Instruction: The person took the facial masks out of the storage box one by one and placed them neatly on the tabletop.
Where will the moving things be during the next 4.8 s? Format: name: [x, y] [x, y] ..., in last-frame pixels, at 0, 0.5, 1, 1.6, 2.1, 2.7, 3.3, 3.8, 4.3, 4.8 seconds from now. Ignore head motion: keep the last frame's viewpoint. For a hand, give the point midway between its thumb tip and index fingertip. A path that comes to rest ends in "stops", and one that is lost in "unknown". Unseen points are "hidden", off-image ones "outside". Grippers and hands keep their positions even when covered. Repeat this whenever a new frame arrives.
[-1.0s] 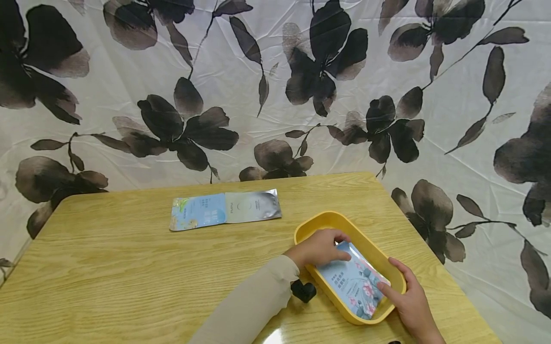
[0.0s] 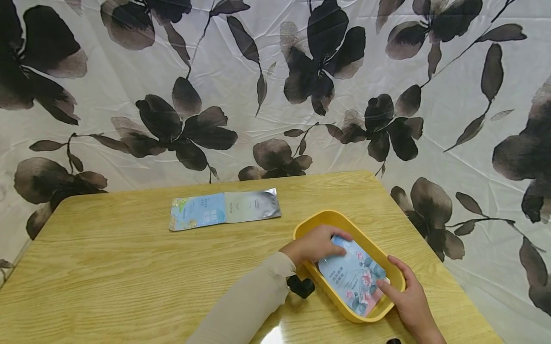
blue floral facial mask packet: [351, 274] [343, 251] [322, 230] [287, 213] [259, 213] [257, 229] stops
left hand: [341, 246] [332, 226] [305, 205] [267, 192] [240, 196] [238, 214] [237, 220] [237, 221] [234, 219] [241, 215]

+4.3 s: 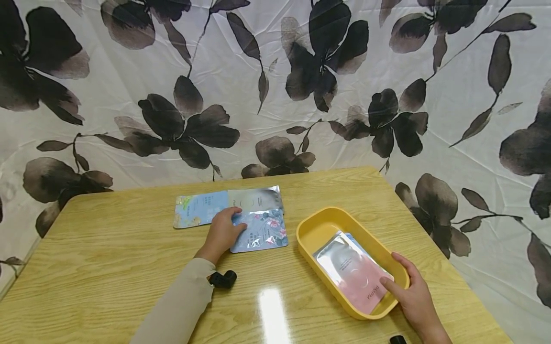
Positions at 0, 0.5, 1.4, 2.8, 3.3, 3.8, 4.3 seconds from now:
left hand: [237, 217] [244, 213] [299, 214] [332, 243] [333, 246] [336, 246] [338, 245]

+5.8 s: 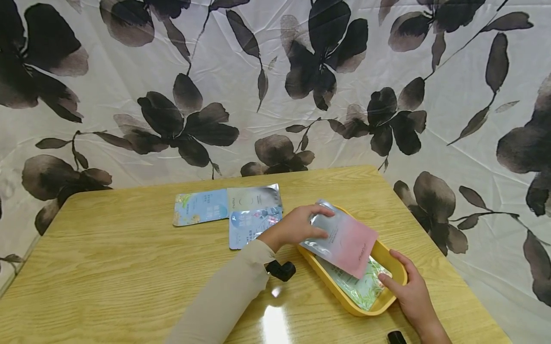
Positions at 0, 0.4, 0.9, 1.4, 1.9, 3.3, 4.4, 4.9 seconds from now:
pink and silver facial mask packet: [338, 238] [329, 230] [313, 217] [290, 210] [260, 203] [195, 220] [194, 234] [195, 235]
left hand: [324, 225] [314, 217] [294, 207] [270, 201] [242, 195] [178, 212] [180, 226] [180, 224]

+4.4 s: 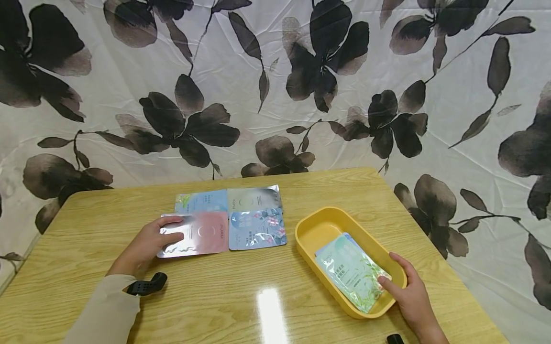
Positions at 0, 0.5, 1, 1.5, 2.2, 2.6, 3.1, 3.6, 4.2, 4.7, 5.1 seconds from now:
left hand: [180, 226] [181, 225] [179, 222] [171, 222] [169, 217] [197, 214] [244, 208] [287, 206] [311, 213] [327, 224] [335, 231]

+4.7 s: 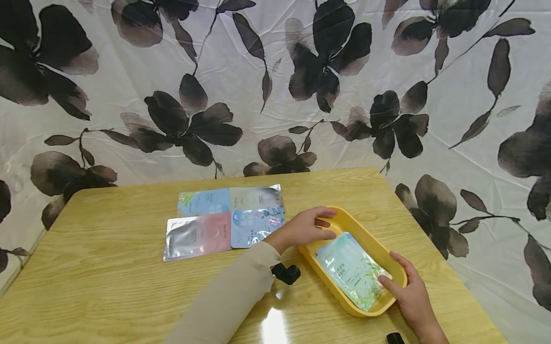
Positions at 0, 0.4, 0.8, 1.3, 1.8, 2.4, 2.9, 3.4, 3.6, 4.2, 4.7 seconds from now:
green leafy facial mask packet: [353, 271] [353, 271] [353, 271] [353, 271] [353, 270] [353, 269] [353, 268] [352, 266] [351, 264] [345, 245] [317, 229]
left hand: [328, 223] [336, 230] [343, 233] [342, 240] [340, 240] [341, 238] [345, 245] [344, 250] [343, 247] [333, 229] [304, 214]

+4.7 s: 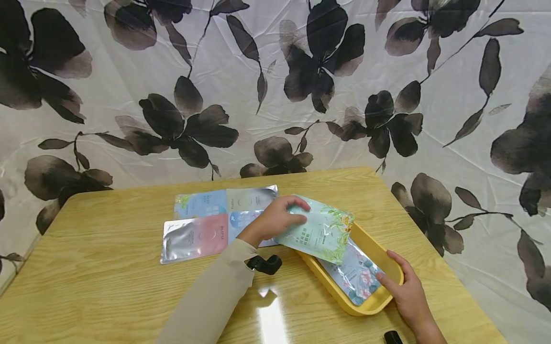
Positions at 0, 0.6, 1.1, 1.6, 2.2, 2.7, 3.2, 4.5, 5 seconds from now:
green leafy facial mask packet: [314, 229] [283, 224] [258, 227] [231, 235] [205, 252] [197, 266] [194, 277] stops
left hand: [301, 214] [269, 211] [243, 215] [216, 224] [190, 241] [182, 257] [183, 264] [170, 263] [167, 261]

